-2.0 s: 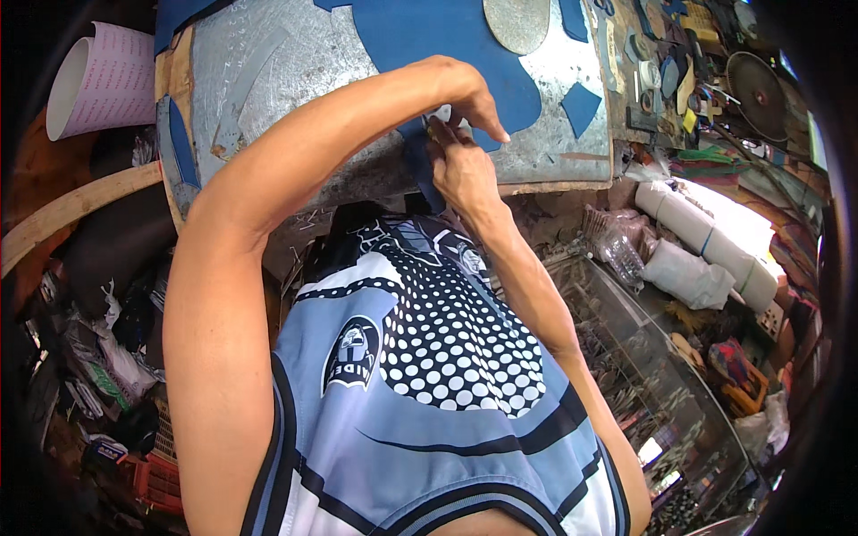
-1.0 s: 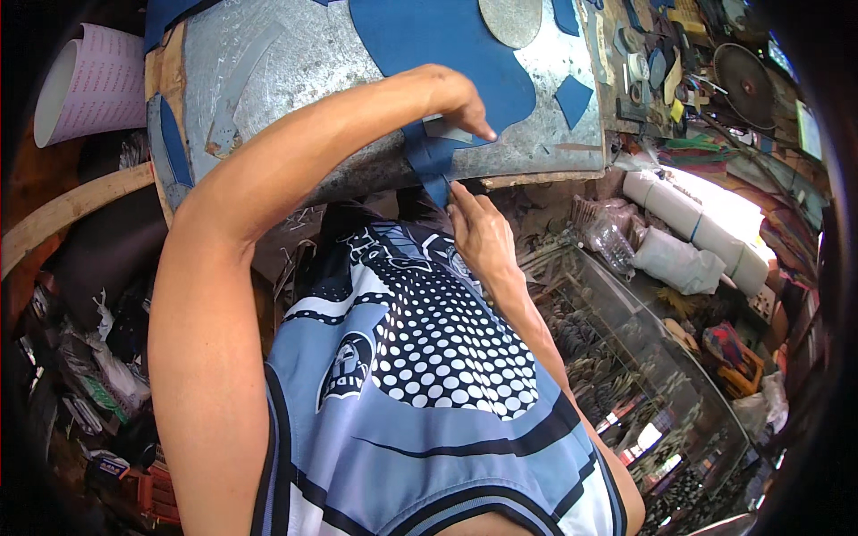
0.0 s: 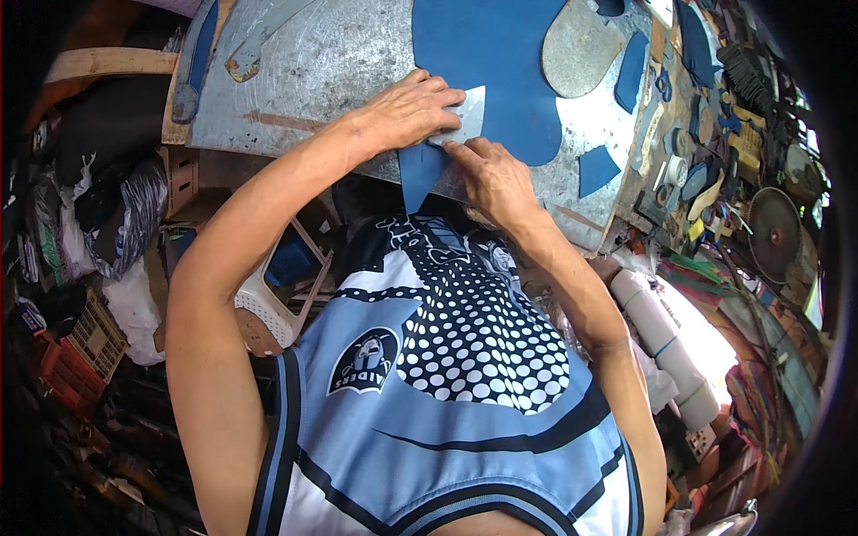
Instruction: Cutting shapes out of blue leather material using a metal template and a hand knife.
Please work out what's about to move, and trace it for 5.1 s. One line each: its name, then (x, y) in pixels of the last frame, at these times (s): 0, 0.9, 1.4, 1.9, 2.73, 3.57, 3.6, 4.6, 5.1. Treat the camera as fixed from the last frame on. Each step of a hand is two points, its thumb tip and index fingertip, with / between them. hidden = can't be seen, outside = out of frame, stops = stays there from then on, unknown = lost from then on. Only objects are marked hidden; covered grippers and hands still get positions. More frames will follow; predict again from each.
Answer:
hand knife with brass collar: (445, 147) (502, 113) (491, 112) (475, 198) (454, 100) (489, 90) (490, 91) (515, 144) (487, 162)
left hand: (439, 127)/(451, 125) (455, 163)/(453, 141) (454, 162)/(460, 128) (457, 162)/(463, 129) (460, 148)/(458, 134) (455, 164)/(451, 141) (456, 165)/(452, 141) (434, 178)/(432, 134) (436, 104)/(431, 89)
right hand: (465, 168)/(450, 147) (500, 122)/(504, 104) (493, 115)/(496, 100) (470, 191)/(480, 176) (473, 103)/(461, 93) (507, 93)/(490, 84) (508, 92)/(491, 83) (501, 144)/(507, 137) (474, 153)/(495, 140)

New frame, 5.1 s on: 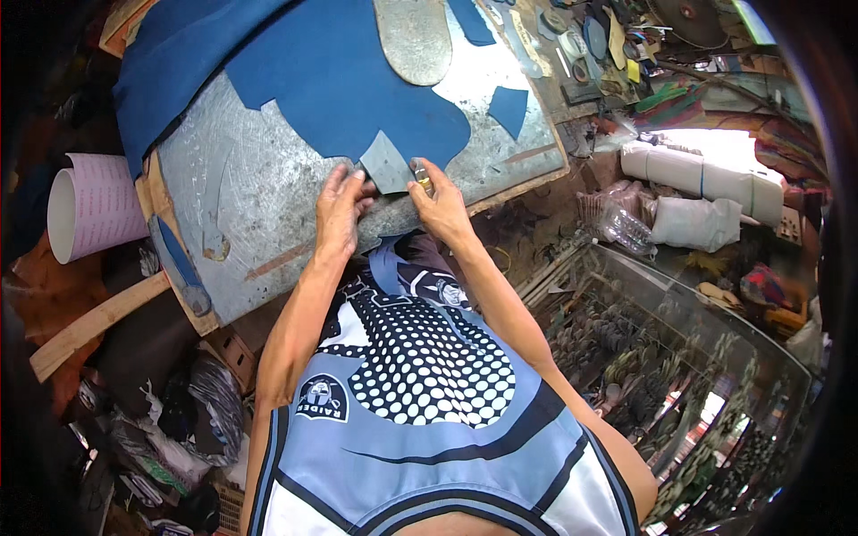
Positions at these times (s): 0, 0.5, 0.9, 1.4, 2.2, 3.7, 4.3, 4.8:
hand knife with brass collar: (424, 180) (507, 159) (539, 153) (524, 150) (510, 109) hidden hidden (577, 14)
small light-grey metal template: (386, 163) (464, 142) (496, 111) (492, 118) (484, 106) (512, 8) hidden hidden
stack of small blue leather pieces: (508, 110) (508, 110) (508, 110) (502, 113) (489, 102) (509, 10) hidden hidden
left hand: (356, 174)/(346, 165) (416, 173)/(407, 157) (455, 155)/(452, 124) (474, 135)/(494, 104) (481, 108)/(485, 88) (492, 123)/(484, 93) (500, 117)/(487, 93) (427, 117)/(423, 108)
right hand: (409, 183)/(416, 160) (488, 143)/(489, 139) (525, 141)/(526, 141) (513, 129)/(505, 130) (506, 115)/(512, 92) outside outside (552, 7)/(552, 2)

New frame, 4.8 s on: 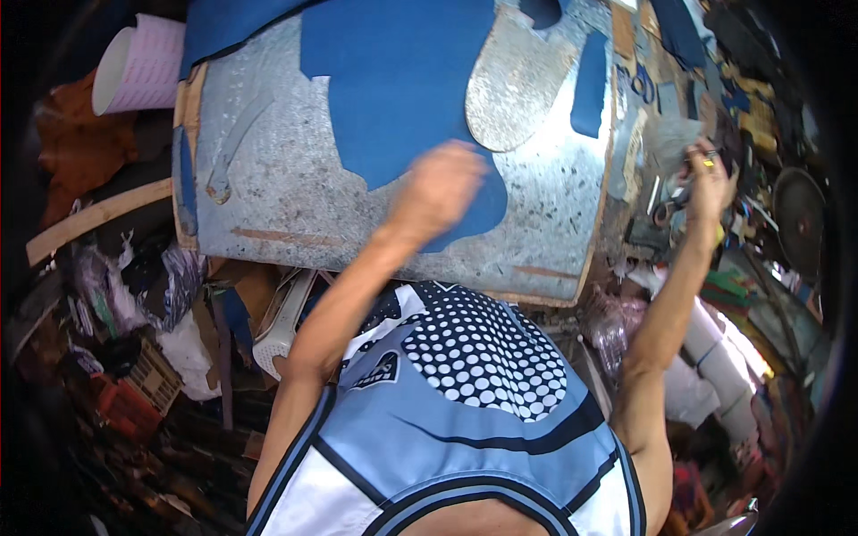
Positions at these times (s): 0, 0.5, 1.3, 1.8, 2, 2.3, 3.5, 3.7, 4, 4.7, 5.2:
hand knife with brass collar: (705, 165) (593, 231) (471, 193) (507, 214) (491, 206) (482, 211) (496, 243) (446, 250) (431, 192) (439, 208) (453, 250)
small dark tarnished metal template: (673, 141) (544, 225) (431, 220) (449, 212) (438, 210) (435, 208) (437, 216) (428, 212) stops
left hand: (471, 182)/(474, 169) (464, 293)/(477, 240) (426, 189)/(425, 162) (439, 239)/(438, 232) (427, 221)/(412, 189) (428, 226)/(416, 192) (433, 222)/(429, 198) (450, 211)/(445, 189) (503, 210)/(470, 175) (485, 212)/(467, 186) (429, 213)/(447, 206)
right hand: (686, 140)/(690, 131) (572, 218)/(573, 206) (465, 190)/(459, 166) (483, 209)/(481, 201) (476, 202)/(476, 196) (473, 211)/(476, 192) (492, 257)/(502, 232) (458, 274)/(454, 246) (427, 204)/(428, 182) (438, 215)/(438, 190) (462, 268)/(461, 248)

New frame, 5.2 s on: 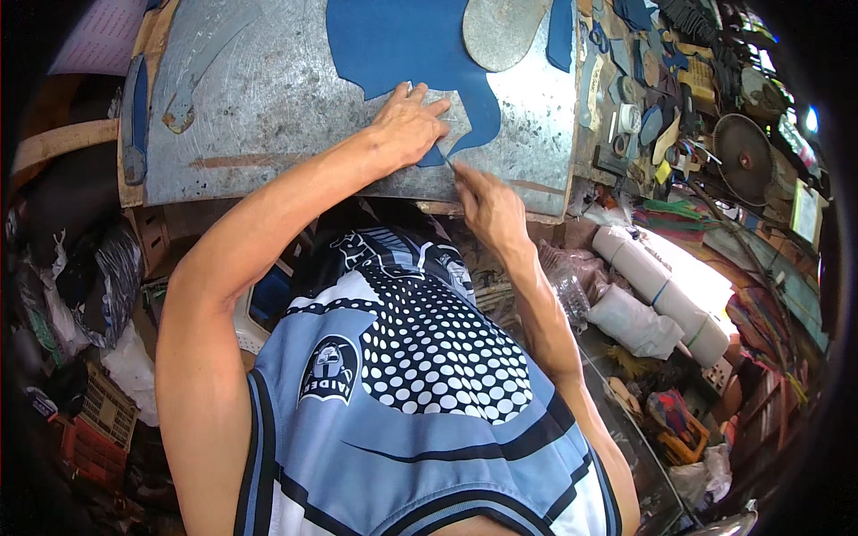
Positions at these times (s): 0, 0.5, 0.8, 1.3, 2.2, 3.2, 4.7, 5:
hand knife with brass collar: (453, 170) (477, 193) (447, 94) (437, 94) (472, 95) (463, 113) (451, 150) (448, 149)
left hand: (422, 138)/(438, 131) (418, 137)/(434, 128) (441, 149)/(442, 127) (442, 149)/(440, 128) (438, 153)/(437, 130) (438, 145)/(446, 120) (432, 150)/(435, 126) (430, 150)/(435, 130)
right hand: (464, 188)/(461, 168) (476, 204)/(468, 182) (459, 101)/(449, 86) (445, 97)/(434, 85) (482, 98)/(470, 88) (467, 120)/(466, 103) (480, 143)/(454, 144) (476, 140)/(452, 142)

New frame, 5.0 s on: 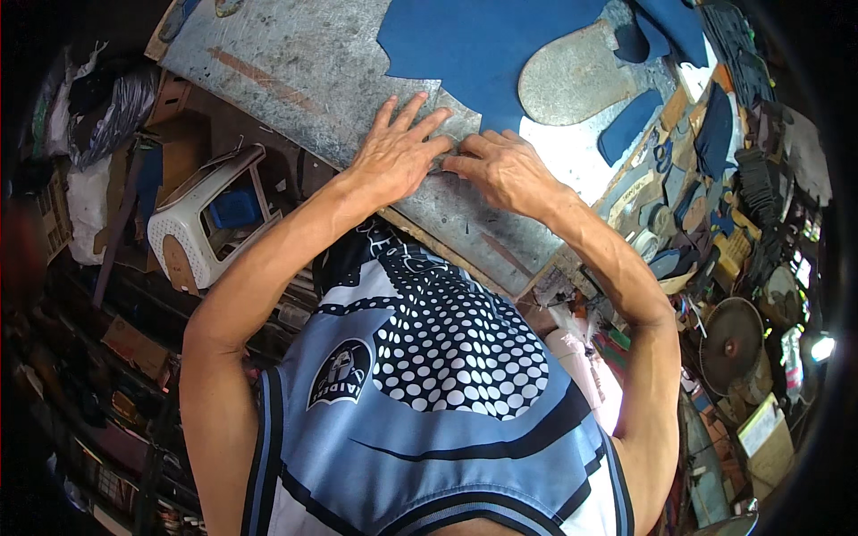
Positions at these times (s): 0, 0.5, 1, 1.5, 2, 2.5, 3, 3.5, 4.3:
hand knife with brass collar: (444, 166) (480, 163) (502, 163) (515, 160) (510, 156) (560, 201) (708, 236) (616, 206) (512, 186)
small dark tarnished metal template: (454, 123) (454, 123) (454, 123) (454, 134) (450, 138) (526, 180) (712, 204) hidden hidden
large blue leather sheet: (463, 35) (463, 35) (463, 35) (463, 35) (463, 35) (463, 35) (463, 35) (463, 35) outside
left hand: (427, 157)/(445, 141) (426, 159)/(444, 143) (425, 158)/(444, 142) (436, 134)/(445, 99) (426, 127)/(426, 127) (399, 127)/(403, 116) (315, 97)/(316, 81) (307, 56)/(303, 47) outside/(407, 4)
right hand: (477, 174)/(452, 161) (503, 168)/(485, 156) (515, 171)/(501, 158) (533, 135)/(522, 125) (497, 141)/(487, 144) (550, 189)/(549, 181) (713, 217)/(711, 215) (617, 185)/(611, 178) (498, 174)/(503, 180)

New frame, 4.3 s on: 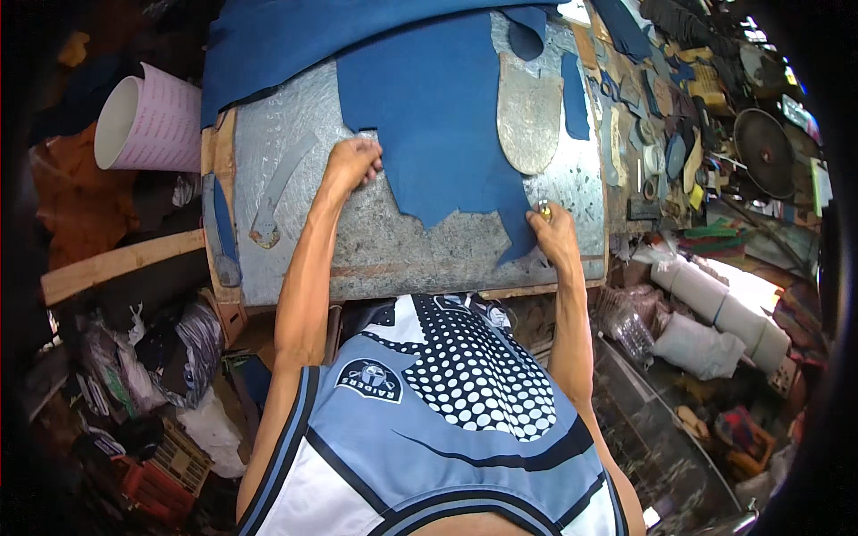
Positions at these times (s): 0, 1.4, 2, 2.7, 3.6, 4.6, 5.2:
hand knife with brass collar: (544, 214) (587, 212) (609, 230) (501, 231) (478, 224) (570, 261) (554, 275)
large blue leather sheet: (426, 100) (447, 138) (447, 138) (447, 138) (447, 138) (421, 121) (427, 127)
large U-shaped notched metal template: (530, 118) (554, 159) (580, 175) (443, 181) (436, 185) (536, 192) (534, 206)
left hand: (378, 147)/(378, 149) (441, 235)/(434, 194) (537, 298)/(545, 260) (413, 252)/(396, 208) (416, 259)/(403, 217) (396, 204)/(379, 181) (391, 193)/(380, 165)
right hand: (531, 215)/(536, 214) (572, 195)/(577, 190) (599, 211)/(604, 202) (482, 218)/(485, 203) (467, 224)/(485, 199) (562, 237)/(565, 228) (544, 257)/(548, 251)

